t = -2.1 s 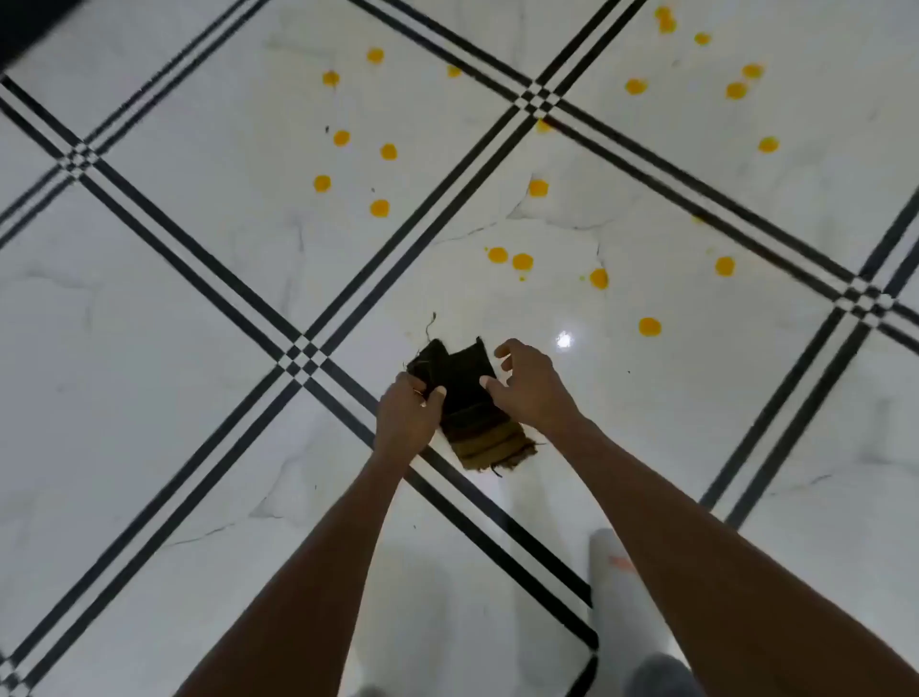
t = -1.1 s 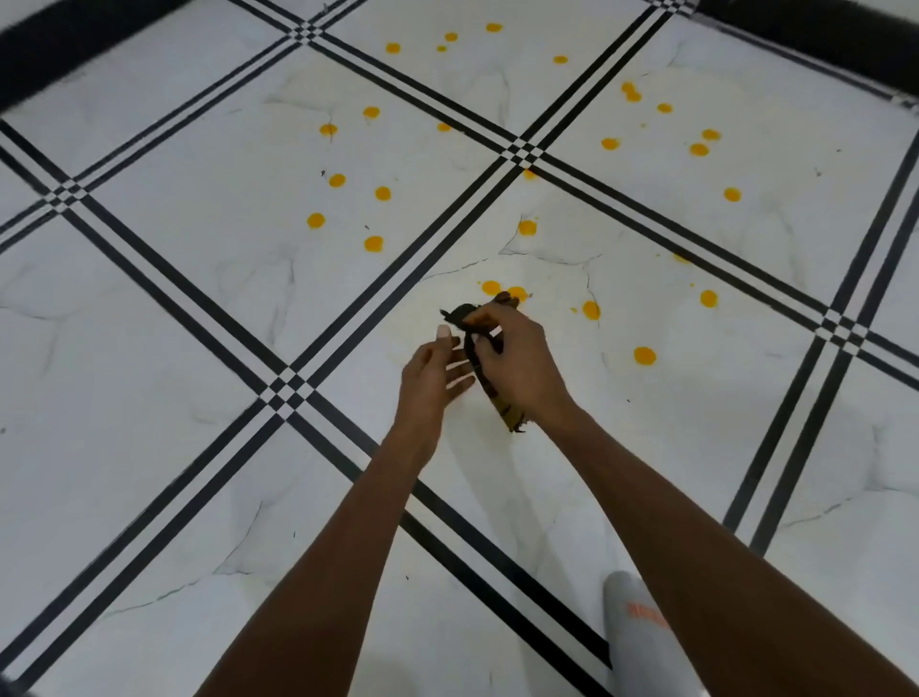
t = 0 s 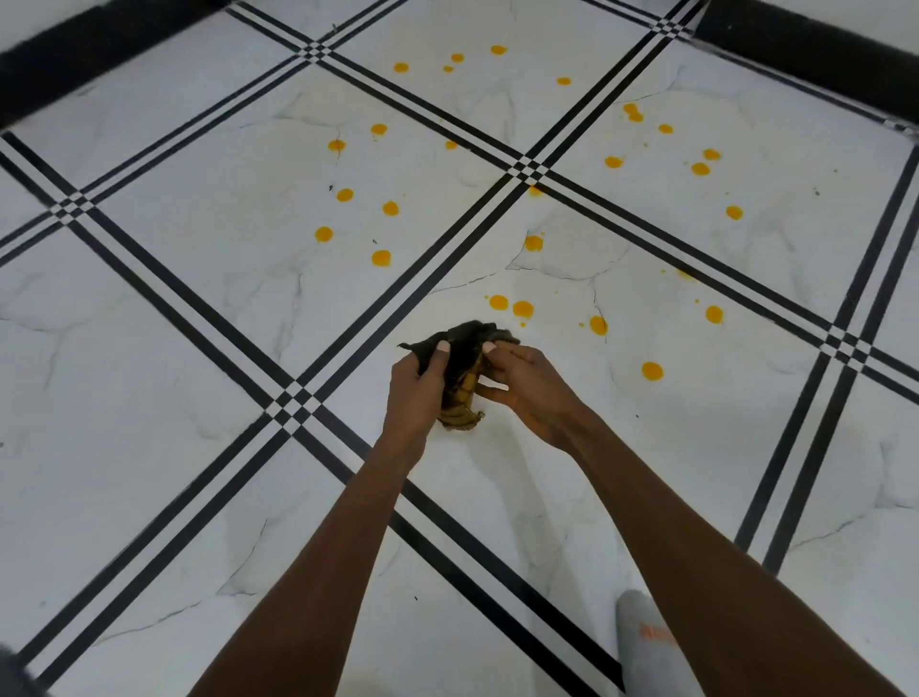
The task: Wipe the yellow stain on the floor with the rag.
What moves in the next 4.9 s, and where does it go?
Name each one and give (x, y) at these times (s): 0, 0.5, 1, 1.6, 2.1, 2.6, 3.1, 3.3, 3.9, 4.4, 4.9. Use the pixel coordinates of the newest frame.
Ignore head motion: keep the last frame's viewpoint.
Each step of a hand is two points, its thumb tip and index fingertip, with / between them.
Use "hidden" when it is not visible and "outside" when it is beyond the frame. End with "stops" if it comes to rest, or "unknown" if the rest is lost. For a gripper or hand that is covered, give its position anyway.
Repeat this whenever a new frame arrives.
dark and yellow plaid rag: (461, 368) (478, 356) (500, 372) (674, 312) (597, 393) (604, 293) (584, 243) (531, 305) (660, 294) (684, 289) (676, 317)
left hand: (444, 343)/(455, 342) (492, 363)/(469, 343) (479, 344)/(486, 346) (505, 368)/(501, 360) (467, 355)/(460, 339) (457, 331)/(449, 302) (457, 327)/(451, 293) (448, 324)/(438, 291) (446, 321)/(438, 290) (490, 278)/(487, 249) (500, 277)/(496, 248)
right hand: (488, 350)/(467, 346) (502, 348)/(482, 355) (534, 322)/(518, 323) (619, 322)/(601, 310) (560, 378)/(572, 343) (567, 271)/(594, 252) (552, 224)/(565, 200) (496, 317)/(480, 283) (622, 280)/(637, 255) (661, 272)/(684, 252) (644, 298)/(662, 268)

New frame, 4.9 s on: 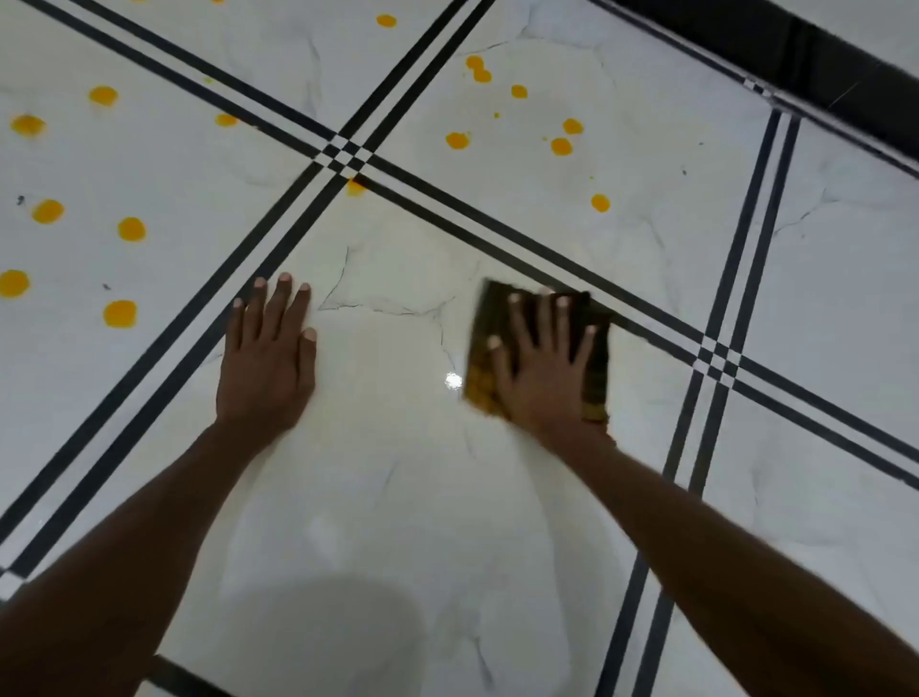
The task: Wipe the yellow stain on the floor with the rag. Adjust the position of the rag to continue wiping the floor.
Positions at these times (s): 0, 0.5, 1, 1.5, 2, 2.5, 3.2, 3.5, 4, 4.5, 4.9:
dark and yellow plaid rag: (540, 356) (445, 235) (428, 185) (438, 225) (515, 274) (463, 337) (521, 220) (540, 203) (575, 104) (543, 225) (564, 227)
left hand: (305, 330)/(298, 285) (284, 296)/(273, 250) (281, 292)/(270, 244) (271, 292)/(266, 245) (279, 294)/(271, 251) (447, 288)/(424, 280) (476, 211)/(482, 162) (533, 164)/(547, 108) (532, 103)/(546, 73) (432, 182)/(458, 181) (408, 179)/(404, 169)
right hand: (500, 336)/(521, 292) (402, 222)/(408, 183) (390, 166)/(398, 136) (394, 213)/(401, 173) (475, 259)/(487, 221) (478, 299)/(473, 256) (554, 239)/(578, 222) (574, 222)/(569, 199) (610, 140)/(597, 115) (533, 178)/(540, 184) (535, 216)/(547, 187)

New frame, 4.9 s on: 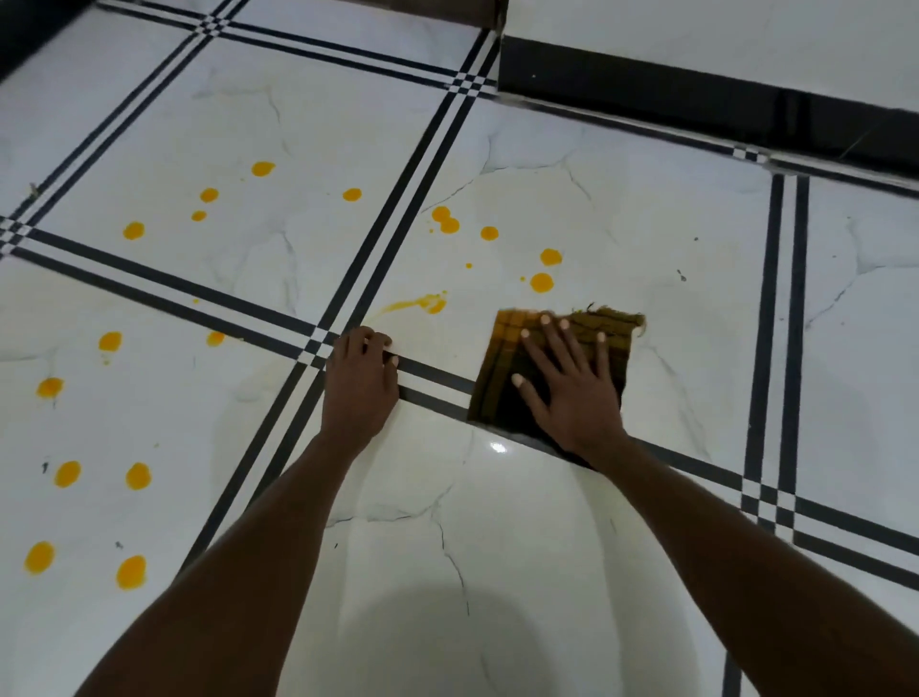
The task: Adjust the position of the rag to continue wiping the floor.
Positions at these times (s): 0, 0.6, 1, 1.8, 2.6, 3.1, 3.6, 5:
dark and yellow plaid rag: (554, 381) (542, 272) (472, 328) (417, 230) (497, 245) (510, 260) (433, 305) (419, 260)
left hand: (385, 364)/(381, 351) (352, 351)/(339, 322) (346, 353)/(321, 321) (346, 352)/(323, 321) (348, 350)/(330, 318) (350, 351)/(335, 317) (351, 350)/(337, 317) (385, 236)/(360, 216)
right hand: (520, 378)/(530, 337) (509, 275)/(519, 243) (452, 340)/(437, 305) (387, 237)/(384, 210) (469, 246)/(476, 217) (492, 266)/(500, 237) (403, 315)/(406, 282) (456, 237)/(443, 239)

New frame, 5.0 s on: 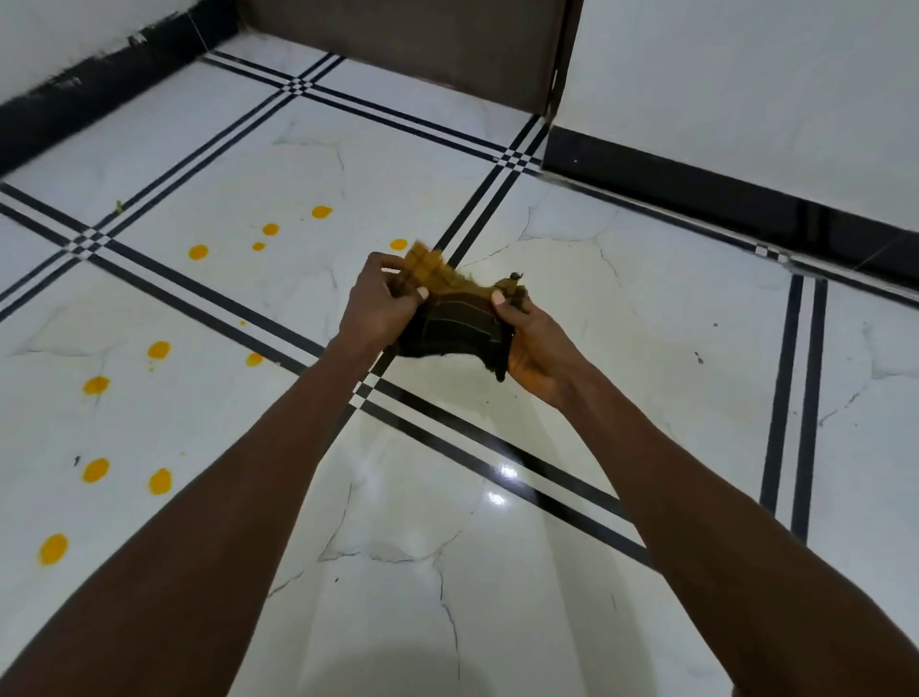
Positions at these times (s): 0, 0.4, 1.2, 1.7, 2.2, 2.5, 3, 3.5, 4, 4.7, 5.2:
dark and yellow plaid rag: (457, 315) (466, 338) (461, 342) (438, 318) (443, 339) (450, 322) (443, 323) (446, 306) (447, 295) (429, 301) (332, 209)
left hand: (430, 290)/(409, 269) (469, 330)/(458, 331) (432, 281)/(439, 287) (435, 209)/(445, 217) (404, 311)/(415, 350) (414, 293)/(425, 307) (411, 277)/(394, 265) (409, 308)/(414, 273) (389, 241)/(403, 245) (378, 289)/(358, 265) (205, 173)/(210, 166)
right hand: (494, 299)/(481, 298) (475, 303)/(457, 308) (488, 341)/(495, 344) (438, 316)/(439, 307) (464, 288)/(447, 290) (472, 276)/(458, 279) (466, 312)/(467, 272) (489, 290)/(488, 285) (507, 241)/(476, 266) (451, 266)/(466, 258) (377, 97)/(382, 129)

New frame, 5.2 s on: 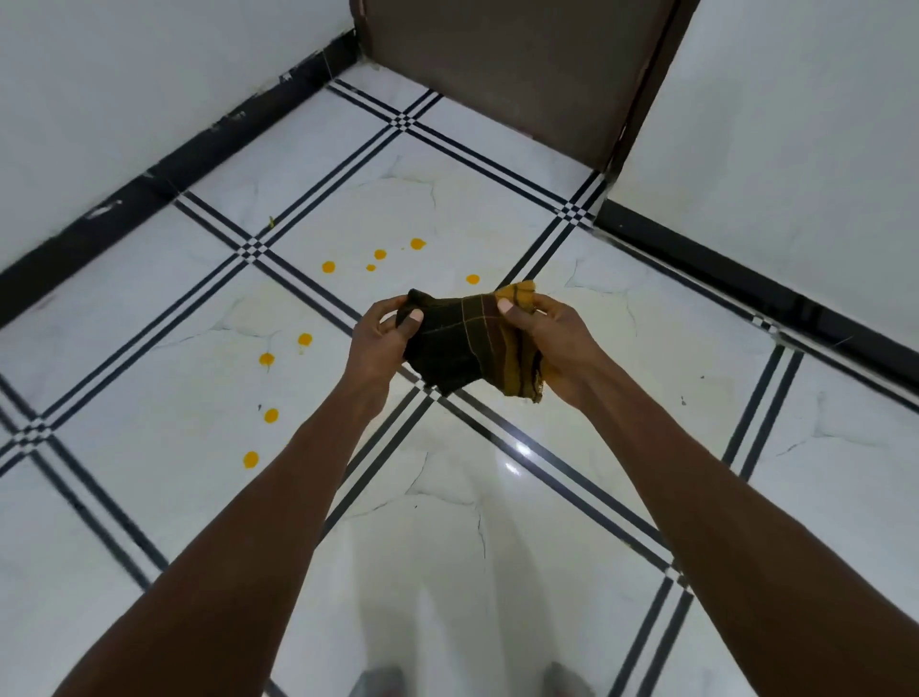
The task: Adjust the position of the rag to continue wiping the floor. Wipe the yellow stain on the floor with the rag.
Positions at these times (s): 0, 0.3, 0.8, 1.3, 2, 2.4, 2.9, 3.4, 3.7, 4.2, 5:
dark and yellow plaid rag: (472, 339) (352, 353) (115, 484) (237, 457) (288, 468) (312, 462) (262, 443) (280, 466) (230, 450) (314, 389) (307, 333)
left hand: (417, 316)/(413, 302) (265, 340)/(276, 331) (39, 465)/(71, 439) (143, 458)/(145, 443) (220, 413)/(225, 409) (231, 381)/(233, 372) (222, 379)/(230, 363) (216, 379)/(223, 356) (211, 377)/(222, 355) (202, 359)/(206, 336) (204, 357)/(208, 333)
right hand: (504, 305)/(500, 303) (403, 293)/(392, 278) (153, 437)/(165, 411) (260, 426)/(275, 407) (279, 456)/(303, 443) (298, 454)/(329, 433) (236, 444)/(250, 413) (259, 463)/(278, 432) (205, 447)/(221, 416) (293, 385)/(312, 363) (277, 329)/(297, 308)

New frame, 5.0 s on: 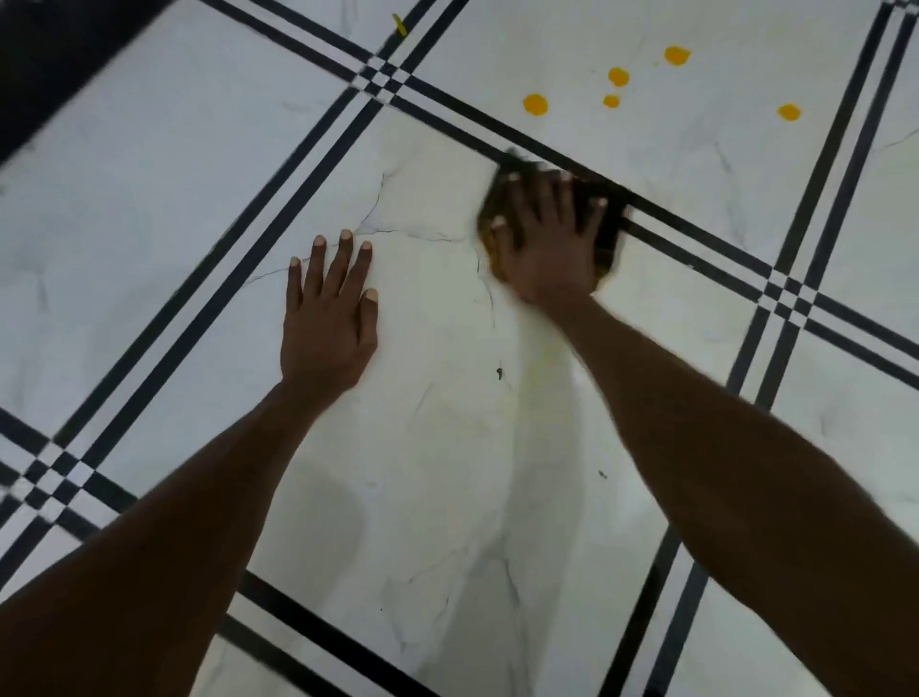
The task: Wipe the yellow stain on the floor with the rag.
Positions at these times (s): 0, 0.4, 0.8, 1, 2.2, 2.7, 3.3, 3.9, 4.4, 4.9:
dark and yellow plaid rag: (551, 227) (514, 435) (607, 278) (458, 304) (537, 222) (487, 314) (503, 302) (708, 185) (648, 228) (648, 225)
left hand: (366, 290)/(361, 241) (363, 288)/(360, 241) (364, 287)/(360, 240) (365, 287)/(362, 238) (361, 286)/(358, 238) (370, 288)/(358, 246) (492, 231)/(472, 222) (664, 119)/(675, 67) (542, 202)/(561, 188) (481, 161)/(485, 144)
right hand: (497, 222)/(513, 180) (455, 457)/(460, 391) (565, 263)/(593, 223) (409, 318)/(399, 270) (493, 226)/(513, 182) (466, 289)/(468, 254) (542, 284)/(555, 279) (757, 180)/(766, 169) (648, 255)/(661, 251) (625, 217)/(635, 201)

